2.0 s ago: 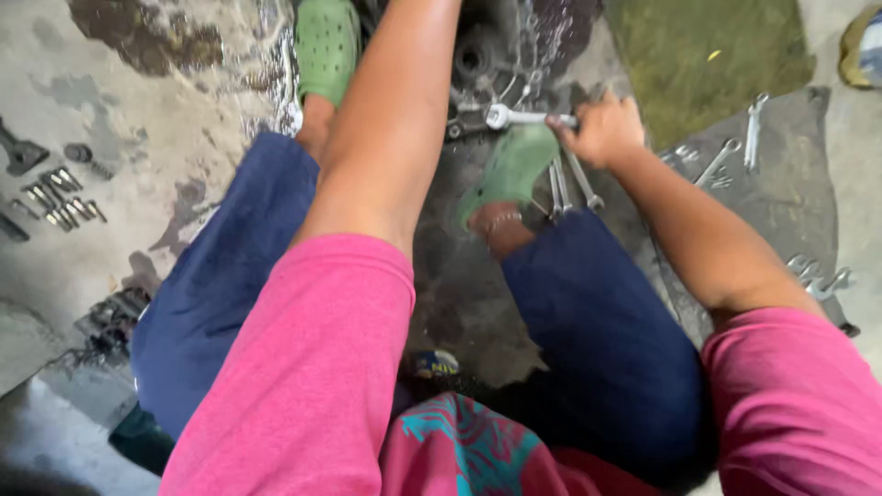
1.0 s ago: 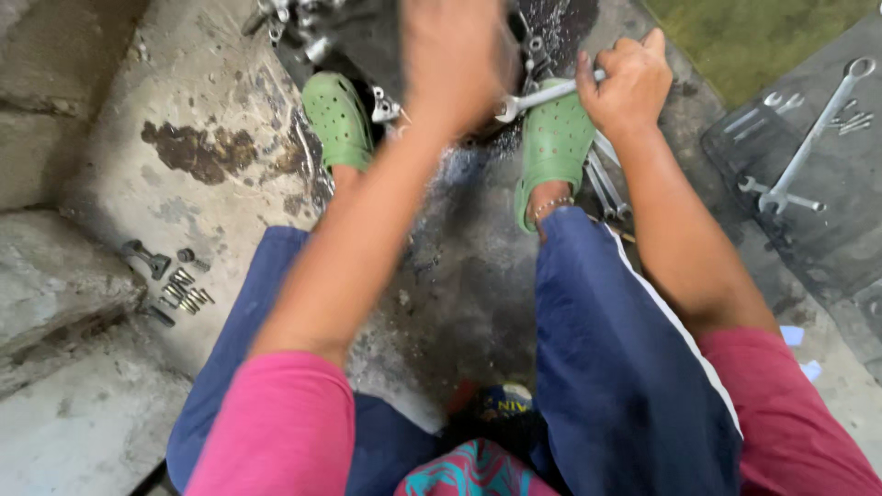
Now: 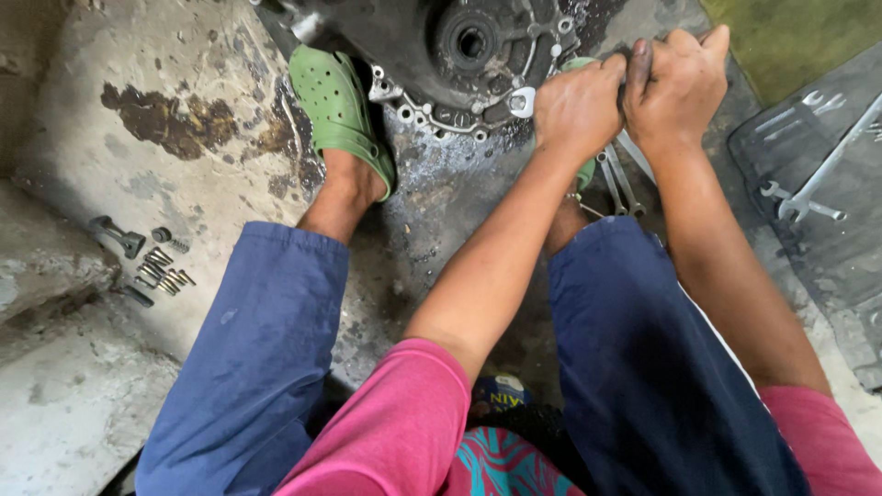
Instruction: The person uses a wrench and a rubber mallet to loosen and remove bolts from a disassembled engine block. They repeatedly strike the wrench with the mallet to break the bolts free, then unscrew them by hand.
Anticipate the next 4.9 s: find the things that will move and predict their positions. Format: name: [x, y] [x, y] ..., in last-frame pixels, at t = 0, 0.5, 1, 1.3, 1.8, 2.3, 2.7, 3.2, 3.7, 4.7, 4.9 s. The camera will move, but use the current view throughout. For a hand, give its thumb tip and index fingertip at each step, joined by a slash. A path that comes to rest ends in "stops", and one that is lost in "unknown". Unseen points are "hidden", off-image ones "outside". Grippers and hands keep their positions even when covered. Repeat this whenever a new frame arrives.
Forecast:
large silver combination wrench: [595, 90] [597, 82] [602, 72] [611, 69] [452, 113] [588, 102] [609, 60] [607, 48] [604, 38] [610, 38] [602, 30]
left hand: [616, 77]/[612, 76] [636, 47]/[617, 75] [638, 41]/[616, 70] [624, 84]/[618, 52] [427, 63]/[447, 110] [575, 127]/[576, 119] [628, 124]/[615, 78] [626, 60]/[602, 44] [615, 52]/[593, 47] [624, 58]/[601, 48] [621, 47]/[597, 44]
right hand: [647, 54]/[646, 71] [640, 31]/[661, 63] [642, 35]/[656, 58] [652, 40]/[667, 56] [580, 51]/[580, 42] [598, 102]/[631, 104] [628, 69]/[666, 44] [623, 61]/[650, 15] [622, 49]/[651, 11] [624, 49]/[652, 5] [618, 44]/outside

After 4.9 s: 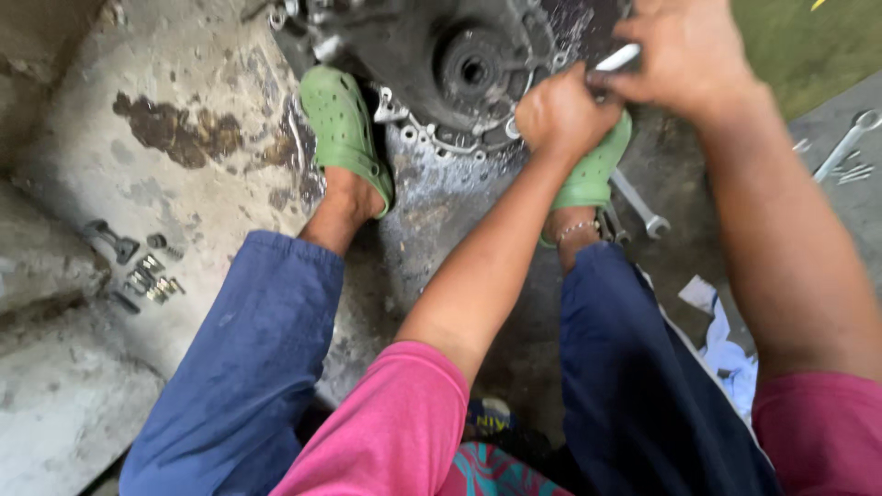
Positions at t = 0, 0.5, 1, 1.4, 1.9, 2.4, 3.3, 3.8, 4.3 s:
large silver combination wrench: [593, 74] [588, 73] [598, 92] [596, 88] [595, 81] [603, 82] [600, 76] [600, 64] [598, 57]
left hand: [609, 90]/[587, 87] [602, 85]/[584, 84] [604, 111]/[588, 100] [611, 99]/[589, 97] [610, 129]/[596, 70] [633, 78]/[610, 79] [625, 83]/[602, 83] [628, 67]/[602, 71] [625, 59]/[596, 66]
right hand: [606, 87]/[629, 47] [604, 80]/[629, 49] [614, 90]/[637, 81] [623, 73]/[632, 68] [636, 36]/[651, 36] [664, 24]/[676, 27] [655, 32]/[663, 30] [646, 13]/[664, 9] unknown

